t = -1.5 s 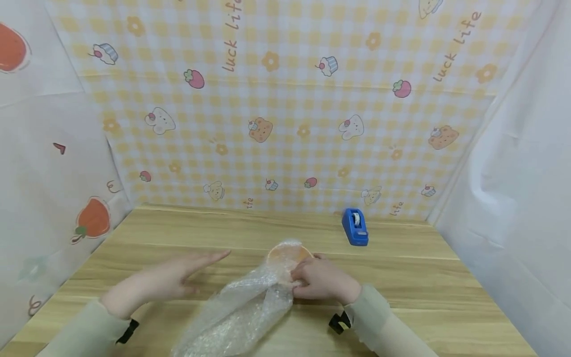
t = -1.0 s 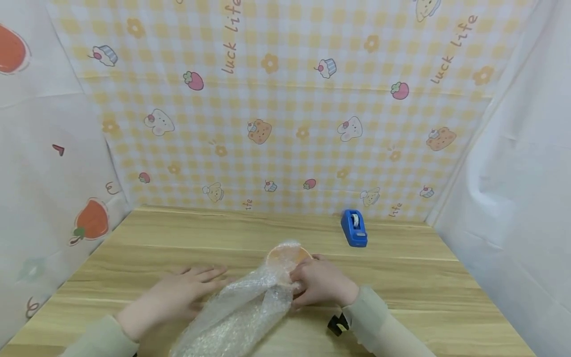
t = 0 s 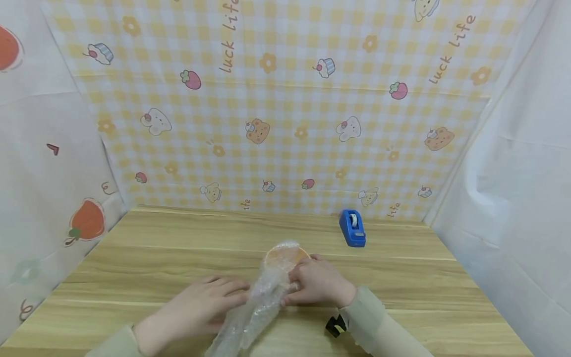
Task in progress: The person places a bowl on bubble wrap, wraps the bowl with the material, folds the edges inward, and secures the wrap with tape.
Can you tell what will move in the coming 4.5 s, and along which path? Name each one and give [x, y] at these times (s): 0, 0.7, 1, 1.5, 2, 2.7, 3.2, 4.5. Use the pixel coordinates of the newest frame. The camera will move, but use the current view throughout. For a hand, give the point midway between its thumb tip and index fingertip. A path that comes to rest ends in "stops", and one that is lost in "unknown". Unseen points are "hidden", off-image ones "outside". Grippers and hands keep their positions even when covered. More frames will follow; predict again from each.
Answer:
bubble wrap sheet: [259, 303] [268, 302] [279, 295] [286, 282] [287, 266] [293, 264] [292, 262] [289, 268]
left hand: [236, 315] [257, 310] [270, 304] [279, 285] [282, 263] [284, 256] [284, 273] [281, 273]
right hand: [288, 300] [287, 297] [291, 295] [291, 291] [282, 276] [280, 272] [280, 272] [286, 287]

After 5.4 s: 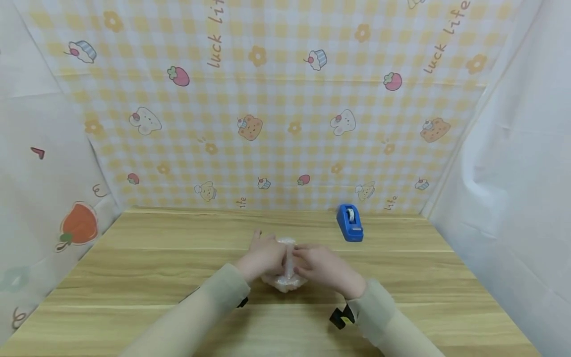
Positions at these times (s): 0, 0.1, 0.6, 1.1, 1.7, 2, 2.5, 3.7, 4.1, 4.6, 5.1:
left hand: [278, 275] [279, 275] [285, 262] [283, 272] [281, 270] [282, 271] [288, 264] [285, 277] [287, 275] [286, 278] [286, 280]
right hand: [289, 263] [287, 269] [283, 273] [288, 271] [293, 275] [289, 274] [285, 273] [295, 263] [294, 266] [294, 267] [326, 221]

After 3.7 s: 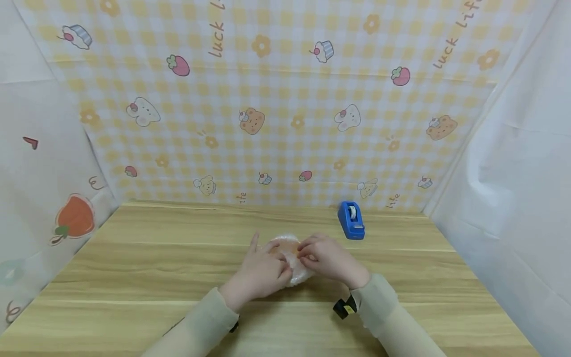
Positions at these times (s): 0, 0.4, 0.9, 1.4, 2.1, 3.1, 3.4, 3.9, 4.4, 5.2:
right hand: [296, 261] [296, 264] [295, 266] [329, 219] [356, 225] [356, 224] [355, 224] [357, 221] [357, 223] [361, 229]

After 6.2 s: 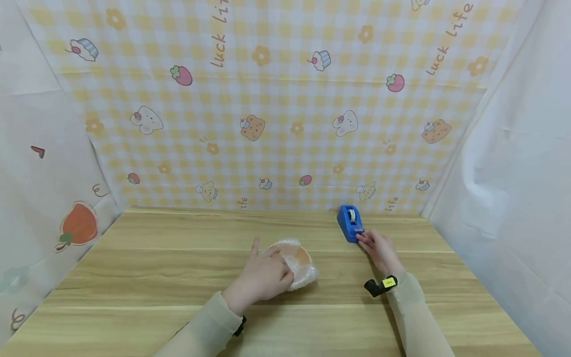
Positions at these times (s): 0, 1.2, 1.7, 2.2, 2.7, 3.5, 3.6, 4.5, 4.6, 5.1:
piece of clear tape: hidden hidden hidden [359, 235] [359, 235] [358, 241] [358, 241] [336, 237] [326, 238] [297, 252]
right hand: [365, 236] [361, 235] [357, 238] [357, 239] [357, 239] [355, 244] [356, 243] [332, 239] [324, 239] [295, 254]

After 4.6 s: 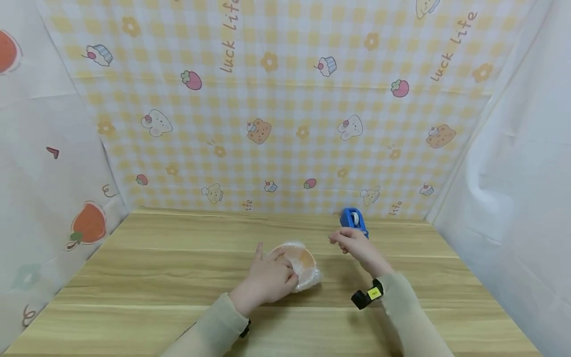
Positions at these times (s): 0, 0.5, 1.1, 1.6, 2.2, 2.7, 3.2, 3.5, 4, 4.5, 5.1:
piece of clear tape: [331, 240] [302, 254] [296, 260] hidden hidden hidden hidden hidden hidden hidden hidden
left hand: [291, 284] [291, 285] [291, 285] [292, 284] [290, 286] [290, 285] [290, 284] [288, 284] [294, 275] [294, 271] [296, 271]
right hand: [328, 241] [300, 255] [298, 264] [294, 267] [294, 264] [288, 265] [290, 261] [291, 260] [291, 267] [290, 263] [295, 263]

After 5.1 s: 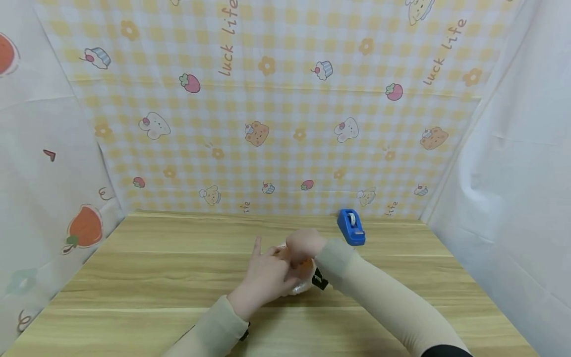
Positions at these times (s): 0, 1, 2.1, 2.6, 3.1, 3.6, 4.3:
left hand: [295, 271] [288, 281] [292, 274] [290, 279] [289, 282] [289, 282] [286, 276]

